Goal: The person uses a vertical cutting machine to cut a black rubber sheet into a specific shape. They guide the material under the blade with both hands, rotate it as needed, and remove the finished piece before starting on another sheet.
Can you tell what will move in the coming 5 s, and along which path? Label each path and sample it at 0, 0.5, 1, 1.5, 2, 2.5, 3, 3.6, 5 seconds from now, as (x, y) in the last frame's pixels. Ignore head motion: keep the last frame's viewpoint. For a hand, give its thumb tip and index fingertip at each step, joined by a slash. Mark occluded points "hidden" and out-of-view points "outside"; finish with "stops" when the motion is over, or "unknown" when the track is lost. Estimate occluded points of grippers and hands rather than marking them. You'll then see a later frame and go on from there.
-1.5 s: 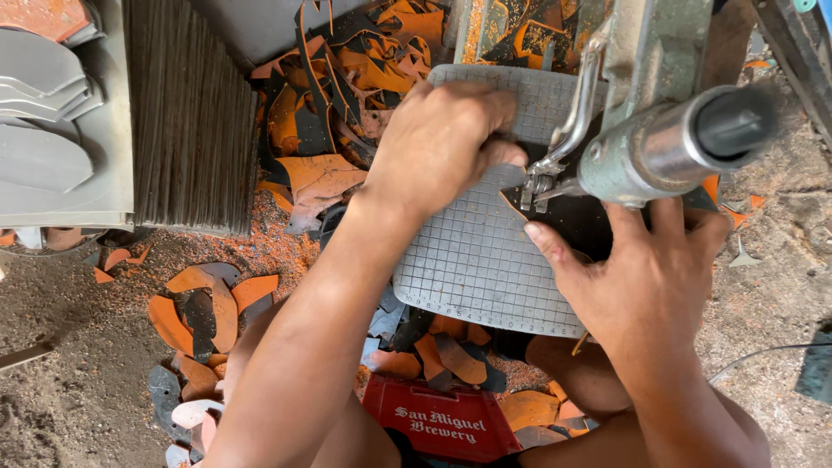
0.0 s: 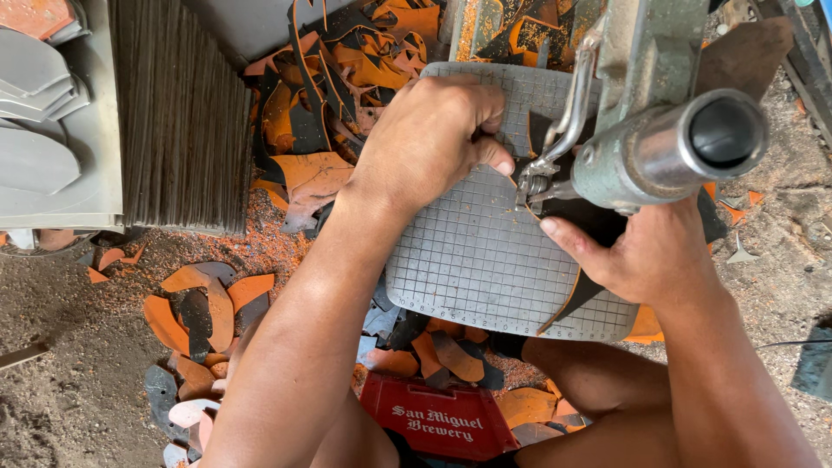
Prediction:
narrow black and orange rubber piece: (601, 214) (625, 187) (549, 289) (549, 305) (544, 294) (546, 282) (548, 271) (550, 263) (537, 243)
left hand: (511, 167)/(481, 132) (463, 128)/(524, 96) (535, 367)/(494, 274) (486, 325)/(499, 258) (485, 311)/(500, 243) (490, 304)/(503, 240) (490, 285)/(502, 218) (493, 266)/(506, 197) (482, 212)/(504, 142)
right hand: (546, 231)/(584, 174) (554, 212)/(578, 165) (536, 326)/(563, 242) (541, 430)/(558, 304) (536, 396)/(557, 289) (545, 379)/(558, 275) (547, 359)/(565, 254) (543, 331)/(567, 228) (518, 278)/(570, 183)

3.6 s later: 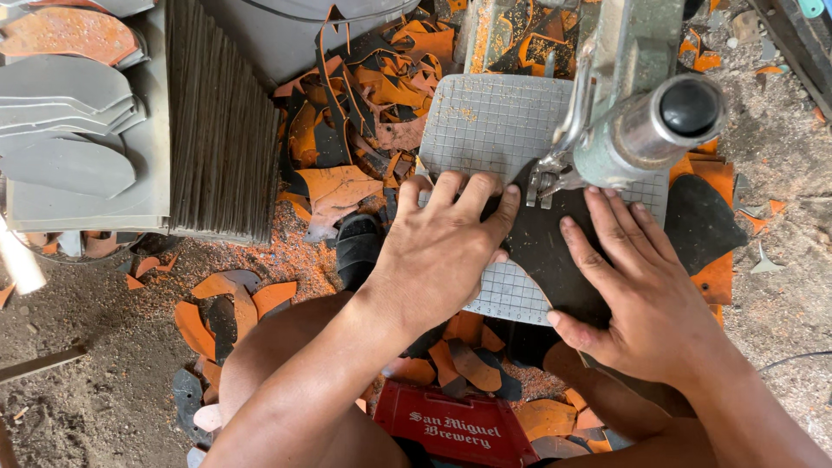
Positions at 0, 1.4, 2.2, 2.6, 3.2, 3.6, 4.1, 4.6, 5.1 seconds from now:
narrow black and orange rubber piece: (553, 254) (540, 235) (534, 225) (535, 225) (546, 243) (537, 232) (534, 220) (535, 211) (537, 179)
left hand: (498, 257)/(510, 191) (488, 207)/(508, 140) (485, 184)/(499, 121) (486, 178)/(497, 117) (607, 448)/(535, 302) (595, 401)/(533, 295) (576, 399)/(527, 280) (589, 366)/(535, 259) (579, 353)/(532, 242)
right hand: (547, 319)/(568, 221) (523, 269)/(571, 179) (507, 240)/(567, 174) (509, 232)/(564, 160) (565, 283)/(574, 205) (570, 252)/(575, 199) (568, 237)/(580, 188) (571, 213)/(578, 182) (573, 201)/(576, 173)

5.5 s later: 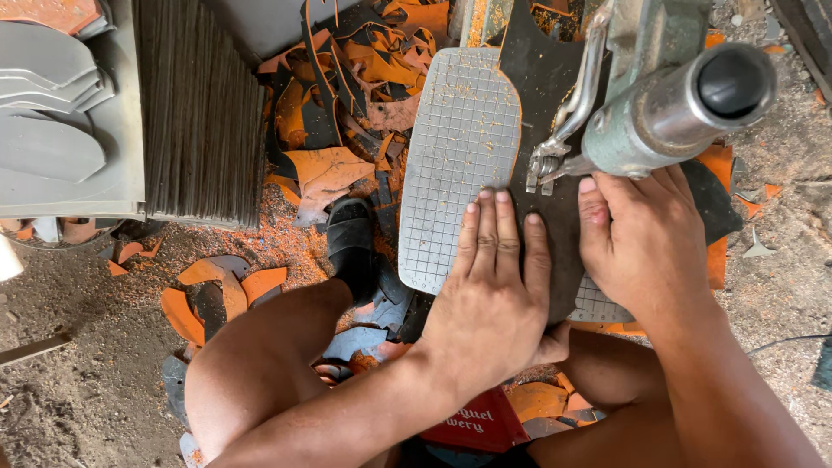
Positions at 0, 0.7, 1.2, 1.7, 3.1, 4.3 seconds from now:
narrow black and orange rubber piece: (549, 156) (555, 161) (553, 167) (562, 184) (579, 187) (587, 205)
left hand: (562, 327)/(527, 214) (529, 316)/(509, 199) (508, 299)/(503, 179) (500, 293)/(493, 222) (467, 213)/(480, 157) (506, 235)/(494, 173)
right hand: (589, 186)/(591, 167) (584, 192)/(590, 190) (585, 190)/(600, 192) (570, 247)/(606, 150) (614, 229)/(643, 182) (571, 268)/(600, 221)

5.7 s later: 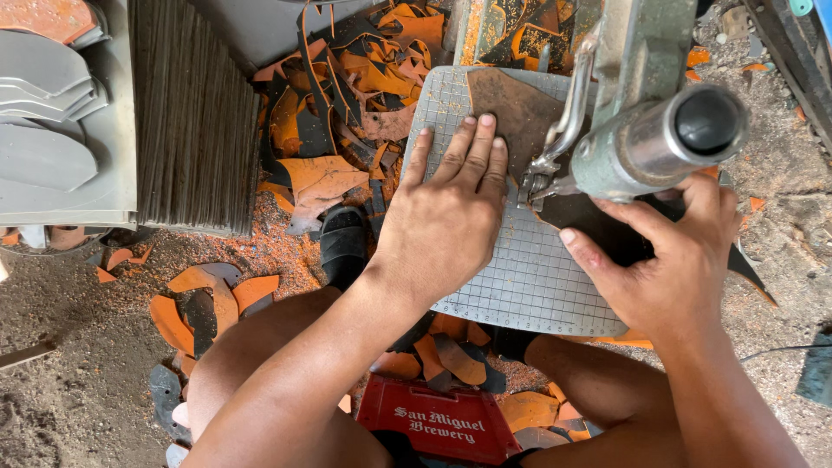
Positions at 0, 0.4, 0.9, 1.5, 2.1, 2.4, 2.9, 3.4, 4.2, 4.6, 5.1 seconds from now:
narrow black and orange rubber piece: (572, 195) (588, 162) (703, 130) hidden hidden hidden hidden hidden hidden hidden hidden
curved black rubber offcut: hidden (521, 88) (492, 82) (312, 42) (316, 122) stops
wide black rubber sheet: (683, 233) (683, 233) (683, 233) (683, 233) (683, 233) (683, 233) (651, 230) (768, 234) (503, 341) (489, 328) (458, 320)
left hand: (486, 192)/(493, 142) (492, 157)/(494, 102) (484, 161)/(471, 124) (351, 112)/(288, 59) (414, 303)/(434, 278) (414, 298)/(422, 276) (449, 288)/(444, 272) (487, 335)/(466, 325) (390, 383)/(359, 334) (381, 282)/(340, 226) (548, 439)/(489, 316)
right hand: (568, 242)/(599, 204) (577, 206)/(606, 174) (745, 140)/(735, 139) (649, 306)/(636, 272) (733, 225)/(727, 236) (639, 281)/(639, 311) (626, 278)/(620, 298) (809, 309)/(777, 292) (717, 463)/(715, 413) (583, 362)/(617, 268) (561, 342)/(576, 283)

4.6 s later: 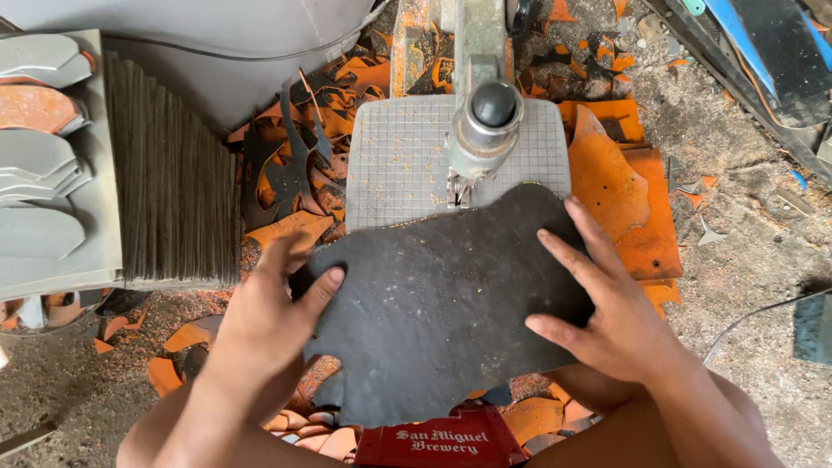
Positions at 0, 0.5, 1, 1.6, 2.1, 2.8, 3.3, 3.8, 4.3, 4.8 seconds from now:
wide black rubber sheet: (442, 306) (366, 285) (370, 324) (401, 290) (394, 299) (358, 313) (385, 299) (380, 285) (371, 273) (345, 249)
left hand: (343, 278)/(306, 240) (507, 398)/(439, 294) (522, 392)/(509, 337) (572, 374)/(557, 324) (582, 372)/(564, 323) (543, 396)/(532, 326) (515, 363)/(524, 302) (508, 349)/(523, 295) (501, 346)/(518, 292) (427, 327)/(457, 283)
right hand: (528, 323)/(539, 235) (507, 310)/(510, 255) (514, 303)/(504, 249) (519, 281)/(512, 232) (517, 282)/(508, 233) (503, 275)/(501, 239) (505, 250)/(500, 222) (506, 238)/(504, 214) (505, 228)/(506, 207) (504, 258)/(501, 218)

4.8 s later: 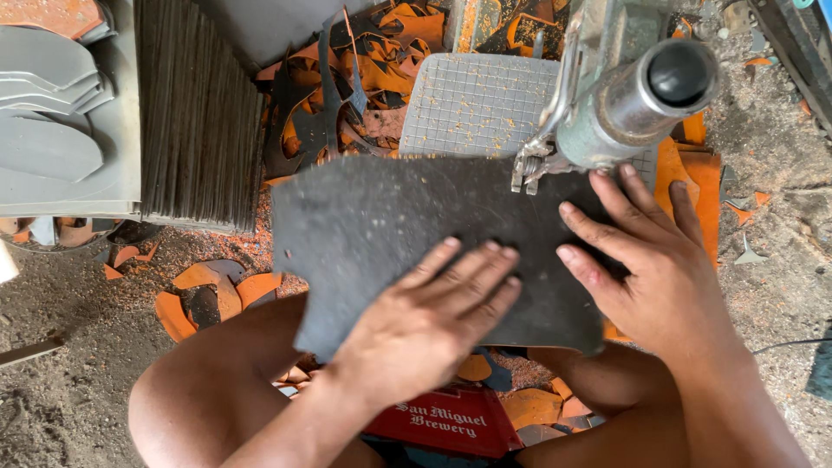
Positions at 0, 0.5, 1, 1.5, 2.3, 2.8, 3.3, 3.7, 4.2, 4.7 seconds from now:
wide black rubber sheet: (442, 247) (429, 199) (429, 186) (431, 188) (421, 184) (420, 174) (422, 165) stops
left hand: (467, 321)/(508, 279) (454, 324)/(455, 224) (450, 310)/(452, 207) (462, 308)/(450, 203) (476, 294)/(449, 190) (478, 284)/(450, 182) (482, 273)/(451, 172) (484, 268)/(454, 166) (489, 265)/(454, 163) (496, 259)/(452, 159)
right hand: (562, 259)/(567, 213) (491, 349)/(554, 250) (487, 330)/(550, 243) (503, 321)/(558, 230) (517, 303)/(557, 204) (521, 294)/(561, 196) (524, 289)/(565, 193) (528, 287)/(567, 191) (530, 277)/(564, 188) (539, 266)/(572, 163)

